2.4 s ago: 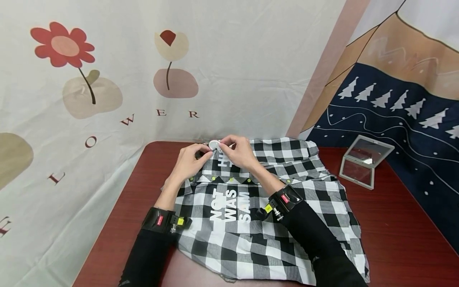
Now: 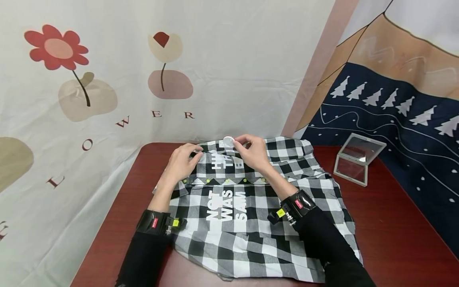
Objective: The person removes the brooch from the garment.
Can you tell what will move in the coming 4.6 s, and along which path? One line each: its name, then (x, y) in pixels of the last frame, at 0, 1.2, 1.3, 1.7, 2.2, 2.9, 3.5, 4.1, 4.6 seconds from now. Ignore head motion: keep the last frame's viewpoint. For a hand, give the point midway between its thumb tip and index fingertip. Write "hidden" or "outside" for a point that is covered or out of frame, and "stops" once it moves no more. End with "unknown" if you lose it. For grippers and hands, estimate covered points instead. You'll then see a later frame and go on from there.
round red brooch with white back: (229, 141) (249, 145) (251, 145) (257, 146) (267, 145) (266, 149) (262, 154) stops
left hand: (203, 152) (216, 170) (217, 170) (218, 167) (236, 143) (254, 144) (259, 152) stops
right hand: (234, 142) (255, 146) (257, 146) (263, 147) (274, 146) (274, 148) (270, 153) (268, 153) (264, 153)

